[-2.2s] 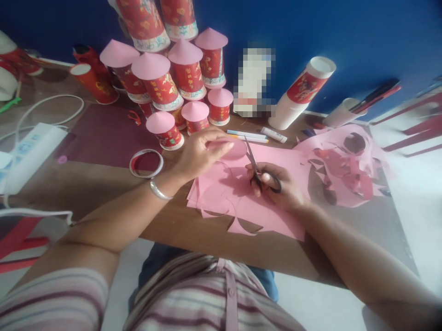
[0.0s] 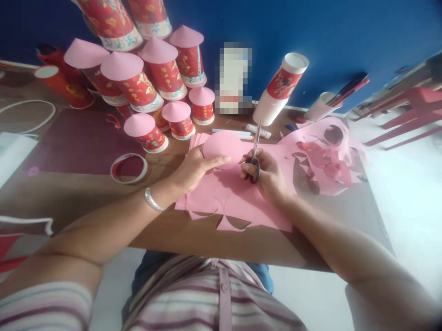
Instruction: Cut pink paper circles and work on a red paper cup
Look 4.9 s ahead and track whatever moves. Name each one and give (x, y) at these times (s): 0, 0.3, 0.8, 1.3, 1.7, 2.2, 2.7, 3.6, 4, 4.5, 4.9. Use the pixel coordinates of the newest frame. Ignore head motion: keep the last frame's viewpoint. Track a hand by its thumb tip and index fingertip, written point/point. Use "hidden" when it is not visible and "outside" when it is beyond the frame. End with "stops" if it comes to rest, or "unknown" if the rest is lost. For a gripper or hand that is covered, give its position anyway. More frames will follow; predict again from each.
pink paper circle: (223, 149) (227, 159) (215, 148) (215, 148) (219, 152) stops
black-handled scissors: (255, 158) (256, 159) (255, 158) (241, 167) (243, 168) (243, 168) (243, 168) (244, 168) (244, 168) (247, 164) (258, 161)
left hand: (233, 160)/(231, 149) (239, 167)/(236, 159) (223, 147)/(221, 143) (224, 146)/(220, 145) (227, 150)/(225, 149) (230, 154)/(226, 153) (229, 153)/(226, 151) (228, 154)/(225, 156) (229, 153)/(226, 155) (224, 149)/(224, 149) unknown
right hand: (241, 165)/(250, 158) (240, 167)/(251, 159) (240, 166)/(250, 161) (232, 175)/(234, 165) (233, 173)/(236, 164) (233, 172)/(237, 167) (233, 172)/(236, 167) (234, 171)/(237, 166) (234, 171)/(236, 167) (236, 168)/(236, 166) (238, 164)/(242, 168)

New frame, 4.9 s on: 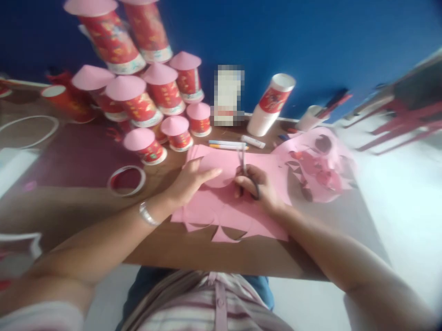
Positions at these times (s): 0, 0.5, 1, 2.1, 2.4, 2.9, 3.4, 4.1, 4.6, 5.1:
pink paper circle: (211, 164) (215, 164) (205, 154) (202, 153) (202, 153) (205, 156) stops
black-handled scissors: (246, 172) (238, 174) (235, 176) (234, 175) (231, 180) stops
right hand: (227, 176)/(232, 179) (224, 184)/(232, 175) (221, 189)/(227, 172) (228, 187)/(227, 175) (227, 194)/(224, 181) stops

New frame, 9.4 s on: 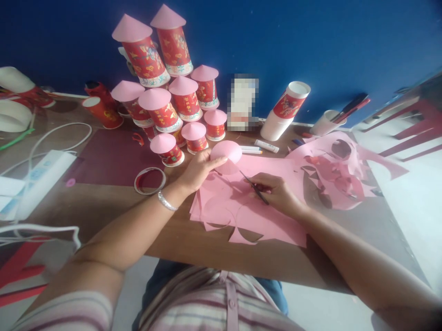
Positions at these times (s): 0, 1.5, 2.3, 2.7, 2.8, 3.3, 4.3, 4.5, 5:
pink paper circle: (227, 155) (231, 160) (239, 167) (239, 170) (240, 171) (239, 176) (236, 169) stops
black-handled scissors: (254, 186) (292, 182) stops
left hand: (230, 159)/(230, 157) (229, 161)/(225, 158) (235, 165)/(229, 154) (235, 167)/(231, 156) (235, 167)/(232, 156) (240, 175)/(235, 161) (225, 176)/(225, 162) stops
right hand: (249, 192)/(243, 184) (233, 204)/(236, 198) (242, 172)/(253, 180) (248, 164)/(252, 176) (248, 165)/(252, 176) (245, 172)/(247, 174) (247, 173)/(243, 168) (256, 166)/(251, 165) (259, 166)/(255, 166)

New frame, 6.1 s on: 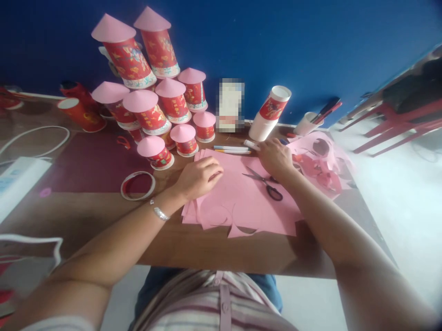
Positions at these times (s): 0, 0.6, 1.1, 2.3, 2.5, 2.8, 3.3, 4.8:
white glue stick: (254, 146) (241, 164) (242, 162) (233, 176) (234, 175) (232, 176) (233, 177) (247, 164)
left hand: (220, 173)/(221, 174) (225, 171)/(223, 164) (216, 166)/(217, 152) (234, 179)/(230, 175) (234, 179)/(229, 175) (235, 179)/(230, 175) (235, 181)/(232, 177) (232, 180)/(229, 164)
right hand: (261, 150)/(258, 151) (247, 162)/(246, 161) (247, 163)/(244, 161) (246, 168)/(244, 183) (244, 171)/(243, 179) (244, 166)/(248, 186) (245, 166)/(250, 188) (252, 160)/(251, 163)

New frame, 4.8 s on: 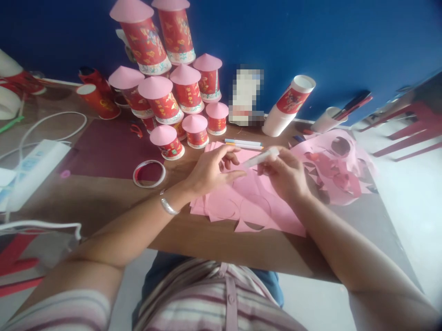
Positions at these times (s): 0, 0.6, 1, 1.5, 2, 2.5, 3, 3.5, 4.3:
white glue stick: (261, 158) (248, 156) (240, 158) (237, 160) (242, 156) (248, 153) (239, 159) (244, 153) (243, 170)
left hand: (243, 173)/(240, 157) (223, 169)/(218, 175) (222, 171)/(218, 175) (221, 170)/(217, 175) (220, 170)/(217, 175) (221, 169)/(216, 175) (221, 170)/(218, 175) (221, 170)/(217, 176) (242, 177)/(238, 164)
right hand: (267, 154)/(265, 158) (243, 159)/(245, 157) (236, 160)/(238, 158) (234, 161)/(236, 162) (239, 158)/(239, 158) (246, 154)/(246, 153) (236, 161)/(236, 161) (241, 156)/(239, 154) (250, 164)/(249, 166)

